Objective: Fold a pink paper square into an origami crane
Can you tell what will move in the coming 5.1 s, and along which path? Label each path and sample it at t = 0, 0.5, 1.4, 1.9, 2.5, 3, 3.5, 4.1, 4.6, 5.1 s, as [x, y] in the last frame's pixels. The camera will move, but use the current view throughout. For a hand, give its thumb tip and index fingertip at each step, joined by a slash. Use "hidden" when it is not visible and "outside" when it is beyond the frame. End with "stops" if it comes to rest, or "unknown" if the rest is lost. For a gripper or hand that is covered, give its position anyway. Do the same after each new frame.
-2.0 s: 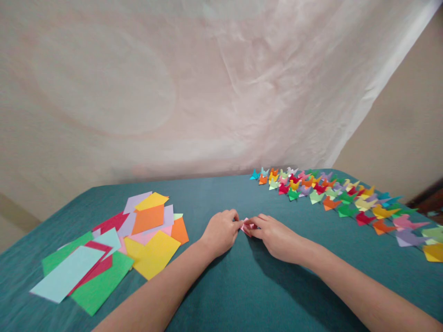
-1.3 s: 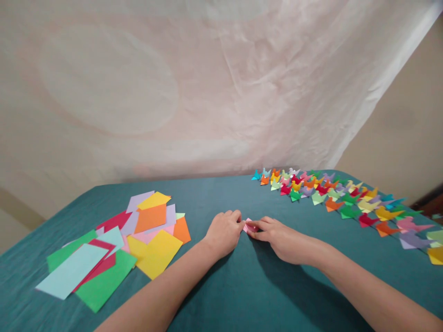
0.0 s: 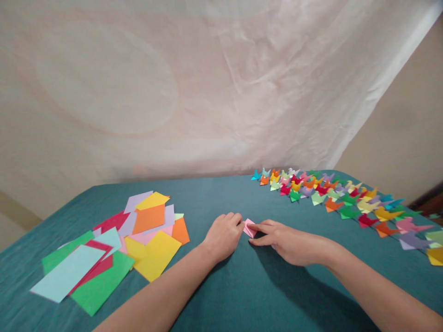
left hand: [242, 232]/[245, 229] [239, 229]/[243, 227] [248, 239]/[252, 236] [248, 244]/[252, 240] [247, 248]/[254, 243] [247, 244]/[258, 240] [247, 240]/[256, 239] [243, 237]/[251, 237] [246, 231]/[249, 217] [244, 221]/[246, 216]

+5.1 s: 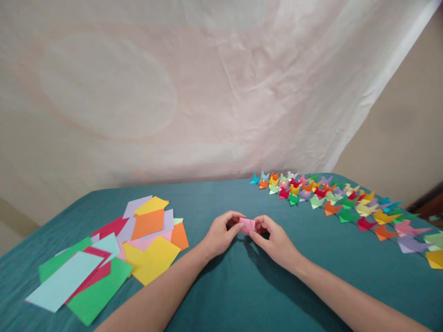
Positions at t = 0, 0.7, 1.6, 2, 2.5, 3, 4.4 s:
left hand: [243, 226]/[246, 220] [243, 224]/[243, 218] [244, 228]/[245, 217] [244, 232]/[247, 233] [239, 236]/[249, 232] [246, 236]/[250, 228] [245, 236]/[250, 228]
right hand: [251, 232]/[253, 228] [257, 227]/[253, 218] [259, 227]/[256, 228] [253, 233]/[255, 237] [262, 229]/[255, 228] [262, 231]/[256, 231] [261, 232]/[254, 231]

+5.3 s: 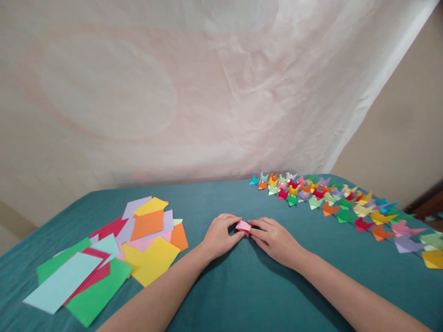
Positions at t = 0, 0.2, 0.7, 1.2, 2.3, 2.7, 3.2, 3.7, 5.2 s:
left hand: [245, 233]/[245, 222] [244, 234]/[245, 220] [240, 230]/[245, 222] [242, 230]/[246, 224] [244, 230]/[245, 222] [243, 229]/[245, 220] [244, 225]/[245, 219] stops
right hand: [254, 237]/[246, 233] [252, 237]/[245, 232] [249, 237]/[242, 232] [259, 224]/[252, 219] [249, 225]/[245, 223] stops

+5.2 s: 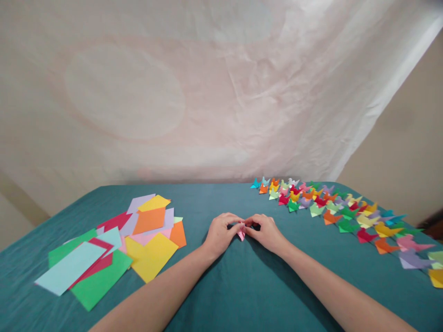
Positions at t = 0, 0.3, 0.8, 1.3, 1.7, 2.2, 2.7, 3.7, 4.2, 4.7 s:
left hand: [242, 225]/[246, 225] [242, 225]/[246, 225] [244, 226]/[247, 226] [243, 231]/[246, 227] [245, 235]/[247, 227] [244, 235]/[247, 228] [244, 236]/[247, 230] [245, 235]/[246, 230] [242, 235]/[246, 233] [244, 234]/[246, 234]
right hand: [243, 228]/[243, 227] [243, 228]/[243, 228] [244, 227]/[242, 228] [245, 228]/[242, 228] [245, 228]/[242, 228] [245, 229]/[244, 230] [246, 230]/[249, 232] [247, 229]/[244, 228] [245, 228]/[247, 232] [247, 230]/[249, 234]

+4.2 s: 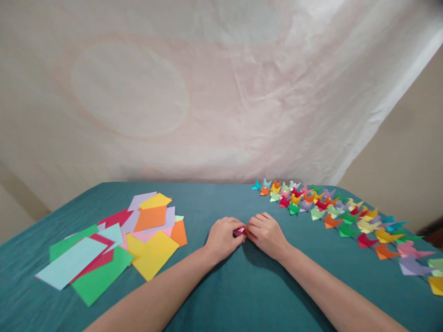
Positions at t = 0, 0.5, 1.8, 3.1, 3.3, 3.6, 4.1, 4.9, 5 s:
left hand: [243, 236]/[247, 234] [245, 235]/[247, 235] [246, 235]/[249, 232] [248, 240]/[248, 232] [248, 240]/[248, 233] [247, 240]/[246, 235] [247, 241]/[245, 237] [250, 246]/[247, 234] [251, 249]/[247, 235]
right hand: [246, 229]/[248, 232] [248, 231]/[250, 235] [253, 237]/[253, 239] [250, 232]/[248, 233] [249, 234]/[248, 234] [248, 233]/[251, 235] [247, 233]/[250, 235] [255, 235]/[246, 233] [255, 235]/[247, 234]

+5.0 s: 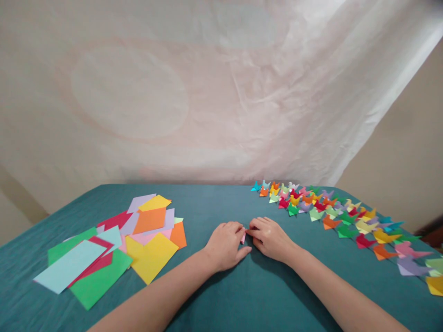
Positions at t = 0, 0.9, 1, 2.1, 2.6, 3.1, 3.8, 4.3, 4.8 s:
left hand: [251, 250]/[246, 237] [250, 258]/[246, 238] [250, 258]/[247, 237] [249, 259]/[246, 237] [242, 257]/[245, 239] [233, 265]/[244, 244] [235, 230]/[241, 232] stops
right hand: [254, 236]/[247, 236] [254, 245]/[245, 244] [254, 245]/[244, 245] [256, 238]/[244, 237] [255, 236]/[245, 235] [247, 239]/[245, 236] [246, 241]/[244, 235] [248, 238]/[243, 231] [244, 229]/[239, 230]

